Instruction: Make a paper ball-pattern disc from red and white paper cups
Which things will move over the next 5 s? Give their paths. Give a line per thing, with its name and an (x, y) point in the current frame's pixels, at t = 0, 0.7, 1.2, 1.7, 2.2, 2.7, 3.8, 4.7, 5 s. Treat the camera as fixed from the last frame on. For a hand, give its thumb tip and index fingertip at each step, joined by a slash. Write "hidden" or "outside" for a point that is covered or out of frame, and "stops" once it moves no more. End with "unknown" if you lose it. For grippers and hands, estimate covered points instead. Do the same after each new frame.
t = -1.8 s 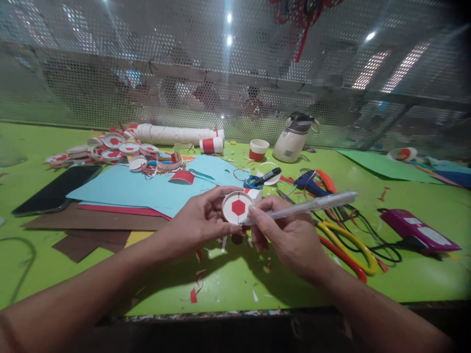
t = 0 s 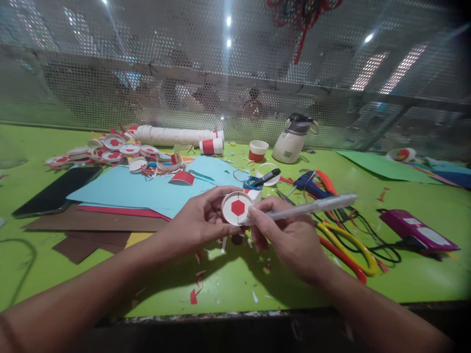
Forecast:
silver pen: (299, 210) (302, 210) (302, 210) (299, 211) (311, 208) (301, 219) (301, 220) (319, 211) (301, 212)
left hand: (245, 232)/(243, 195) (245, 231)/(243, 193) (245, 232)/(243, 194) (244, 231)/(242, 194) (244, 231)/(243, 194) (247, 241)/(251, 198) (246, 226)/(241, 196) (239, 224)/(234, 194) (244, 228)/(233, 199)
right hand: (250, 209)/(252, 223) (251, 206)/(254, 217) (252, 206)/(253, 218) (249, 208)/(251, 222) (261, 201)/(256, 211) (253, 201)/(251, 199) (254, 202)/(258, 201) (275, 194)/(256, 201) (256, 202)/(256, 217)

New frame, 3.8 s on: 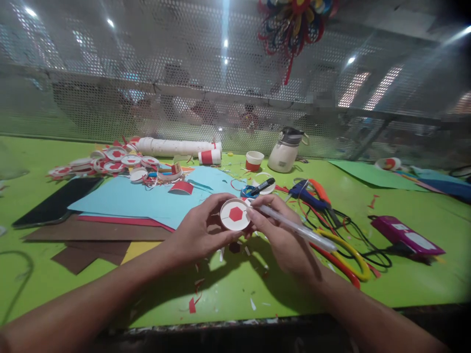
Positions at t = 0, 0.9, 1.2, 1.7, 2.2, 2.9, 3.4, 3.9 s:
silver pen: (293, 226) (308, 217) (293, 218) (290, 223) stops
right hand: (250, 210)/(254, 209) (270, 202)/(252, 208) (252, 210)/(253, 223) (250, 212)/(252, 227) stops

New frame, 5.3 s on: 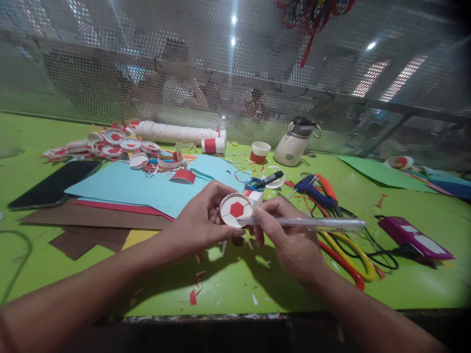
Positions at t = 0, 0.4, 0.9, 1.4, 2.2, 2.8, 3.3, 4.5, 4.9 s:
silver pen: (302, 222) (301, 222) (304, 222) (302, 222) (301, 222) (302, 222) (301, 222) (291, 217) (308, 212)
left hand: (249, 232)/(238, 199) (250, 233)/(237, 200) (249, 234)/(238, 200) (250, 234)/(238, 200) (250, 235)/(238, 201) (253, 236)/(239, 202) (251, 235)/(239, 201) (245, 241)/(244, 207) (248, 234)/(249, 197)
right hand: (254, 208)/(257, 223) (255, 209)/(258, 225) (257, 207)/(258, 223) (256, 208)/(257, 222) (256, 210)/(257, 226) (256, 208)/(258, 224) (255, 211)/(257, 228) (246, 216)/(253, 233) (266, 201)/(261, 217)

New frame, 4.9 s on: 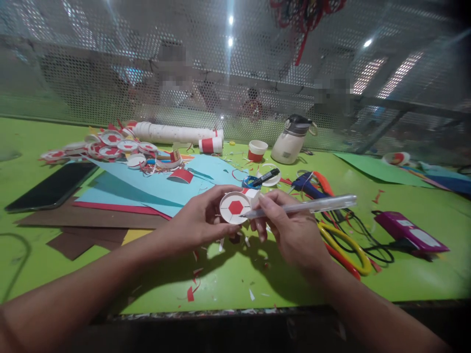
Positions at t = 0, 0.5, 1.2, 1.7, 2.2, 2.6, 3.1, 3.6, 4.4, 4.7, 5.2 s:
silver pen: (300, 207) (301, 216) (294, 218) (300, 214) (299, 216) (300, 222) (299, 221) stops
right hand: (259, 197)/(256, 213) (253, 211)/(253, 213) (247, 215)/(250, 220) (253, 207)/(256, 218) (250, 210)/(254, 219) stops

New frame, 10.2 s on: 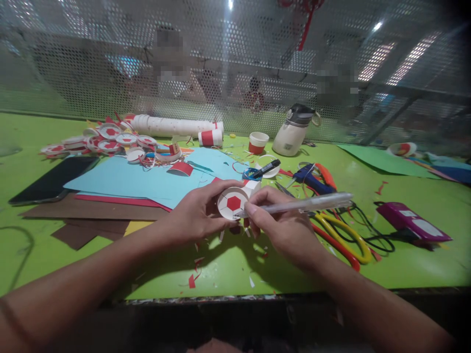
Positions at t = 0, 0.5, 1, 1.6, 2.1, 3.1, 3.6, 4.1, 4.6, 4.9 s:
white paper disc with red hexagon: (233, 203) (233, 203) (233, 204) (233, 204) (234, 204) (234, 207) (238, 195) (229, 194) stops
silver pen: (294, 206) (292, 206) (294, 205) (291, 207) (313, 199) (289, 203) (289, 194) (278, 192) (281, 175) (283, 179)
left hand: (244, 224)/(246, 188) (242, 222)/(244, 187) (243, 224)/(245, 188) (241, 223)/(243, 189) (242, 226)/(246, 189) (242, 229)/(243, 192) (244, 215)/(245, 185) (238, 206)/(234, 180) (247, 212)/(252, 187) (244, 204)/(237, 180)
right hand: (245, 206)/(250, 216) (243, 207)/(248, 216) (245, 205)/(250, 216) (242, 209)/(247, 218) (259, 192)/(260, 202) (248, 194)/(249, 192) (249, 186)/(251, 187) (242, 188)/(248, 187) (243, 177)/(245, 176) (245, 185)/(245, 181)

